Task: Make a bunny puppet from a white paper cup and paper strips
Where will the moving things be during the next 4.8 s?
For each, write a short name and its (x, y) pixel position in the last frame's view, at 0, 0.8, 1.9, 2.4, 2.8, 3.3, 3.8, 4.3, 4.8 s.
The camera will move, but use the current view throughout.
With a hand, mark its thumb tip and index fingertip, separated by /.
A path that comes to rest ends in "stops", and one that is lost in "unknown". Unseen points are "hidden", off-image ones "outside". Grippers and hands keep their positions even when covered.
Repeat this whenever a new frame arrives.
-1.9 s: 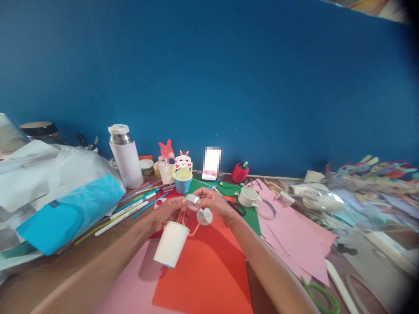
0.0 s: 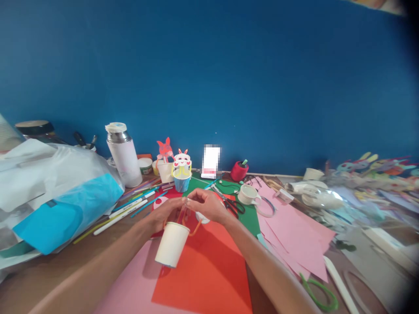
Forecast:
white paper cup with straws: (172, 244) (171, 244) (168, 246) (174, 243) (173, 242) (166, 248) (172, 246) (166, 252) (170, 248)
right hand: (188, 202)/(188, 203) (195, 205)/(193, 200) (196, 204)/(191, 197) (193, 201)/(194, 200) (193, 201)/(189, 199) (197, 204)/(192, 199) (190, 203)/(187, 201) (199, 206)/(189, 200) (197, 204)/(192, 197)

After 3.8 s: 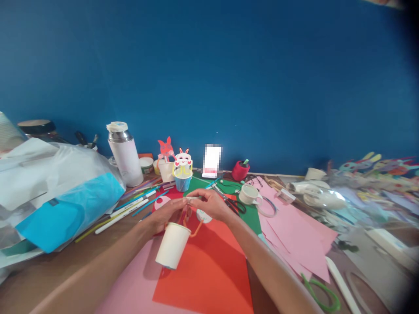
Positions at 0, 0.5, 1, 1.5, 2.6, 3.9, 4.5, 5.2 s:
white paper cup with straws: (173, 245) (167, 252) (171, 247) (168, 249) (168, 252) (180, 241) stops
left hand: (188, 202)/(190, 210) (184, 200)/(188, 213) (184, 198)/(190, 209) (182, 195)/(187, 212) (184, 200)/(186, 212) (189, 200)/(192, 201) stops
right hand: (191, 202)/(187, 200) (200, 205)/(190, 200) (198, 203)/(193, 197) (198, 204)/(191, 198) (197, 204)/(193, 198) (199, 204)/(194, 200) stops

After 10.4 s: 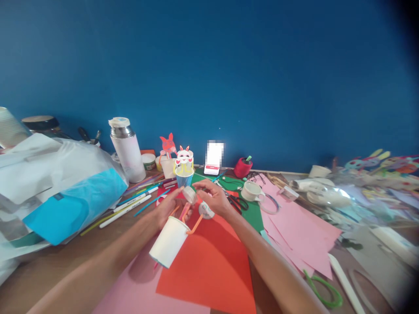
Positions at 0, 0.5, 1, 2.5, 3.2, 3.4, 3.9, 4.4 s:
white paper cup with straws: (169, 242) (173, 240) (176, 241) (174, 237) (174, 248) (170, 249) (179, 253) (182, 254)
small clear tape roll: (189, 194) (189, 194) (190, 195) (188, 191) (201, 191) (206, 196) (203, 196) (198, 193)
left hand: (185, 189)/(194, 205) (185, 189)/(194, 203) (186, 189)/(194, 203) (185, 188)/(190, 201) (185, 188)/(201, 207) (192, 195)/(199, 208) (195, 206)/(199, 202) (196, 202)/(203, 201)
right hand: (198, 192)/(193, 186) (196, 195)/(193, 193) (198, 195)/(193, 192) (202, 187)/(199, 190) (211, 179)/(208, 182) (208, 180)/(206, 181) (205, 182)/(203, 183) (201, 186)/(197, 187)

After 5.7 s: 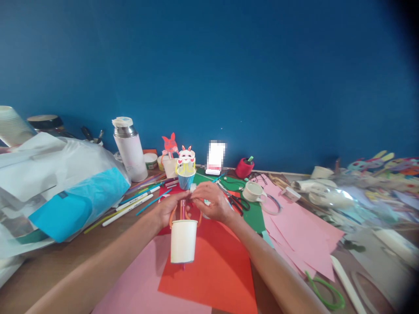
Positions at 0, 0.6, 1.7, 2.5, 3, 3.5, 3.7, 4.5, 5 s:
white paper cup with straws: (183, 242) (184, 239) (181, 246) (175, 248) (175, 245) (176, 241) (176, 241) (173, 246) (172, 245)
small clear tape roll: (193, 188) (192, 184) (201, 198) (205, 204) (202, 199) (197, 190) (197, 189) (202, 192) (201, 191)
black-handled scissors: (236, 201) (236, 201) (233, 199) (234, 200) (243, 206) (230, 213) (226, 213) (215, 213) (212, 212)
left hand: (191, 193)/(191, 197) (190, 195)/(191, 195) (195, 202)/(196, 204) (194, 203)/(195, 210) (193, 202)/(195, 207) (190, 198)/(193, 202) (190, 197)/(193, 200) (192, 202)/(191, 207) (191, 202)/(189, 206)
right hand: (196, 200)/(190, 201) (195, 208)/(187, 202) (231, 203)/(232, 201) (237, 206)/(237, 202) (249, 209)/(242, 208) (242, 217)/(228, 218) (237, 216)/(225, 220) (223, 217)/(212, 217) (219, 216)/(211, 216)

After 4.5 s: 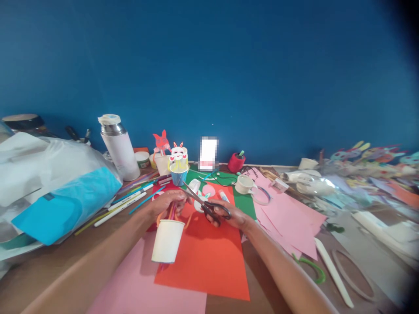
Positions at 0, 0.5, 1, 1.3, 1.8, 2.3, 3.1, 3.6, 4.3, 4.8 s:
white paper cup with straws: (168, 241) (167, 240) (167, 239) (167, 239) (167, 239) (166, 238) (168, 239) (171, 245) (182, 247) (184, 252)
small clear tape roll: (194, 187) (193, 186) (191, 187) (192, 187) (192, 187) (195, 188) (200, 181) stops
black-handled scissors: (206, 205) (204, 205) (203, 205) (203, 205) (202, 205) (204, 200) (230, 191) (233, 197) (238, 204) (238, 204)
left hand: (185, 197)/(185, 202) (184, 197)/(182, 202) (183, 198)/(181, 202) (183, 197)/(181, 202) (183, 198)/(182, 202) (182, 195)/(183, 199) (183, 196)/(184, 200) (188, 201)/(188, 205) (192, 198)/(191, 202) (194, 201)/(196, 203)
right hand: (215, 209)/(205, 210) (212, 209)/(204, 210) (211, 210)/(202, 210) (211, 212)/(202, 211) (209, 212)/(203, 211) (208, 209)/(203, 204) (235, 200)/(232, 189) (239, 203)/(236, 198) (198, 200)/(198, 207) (196, 206)/(196, 209)

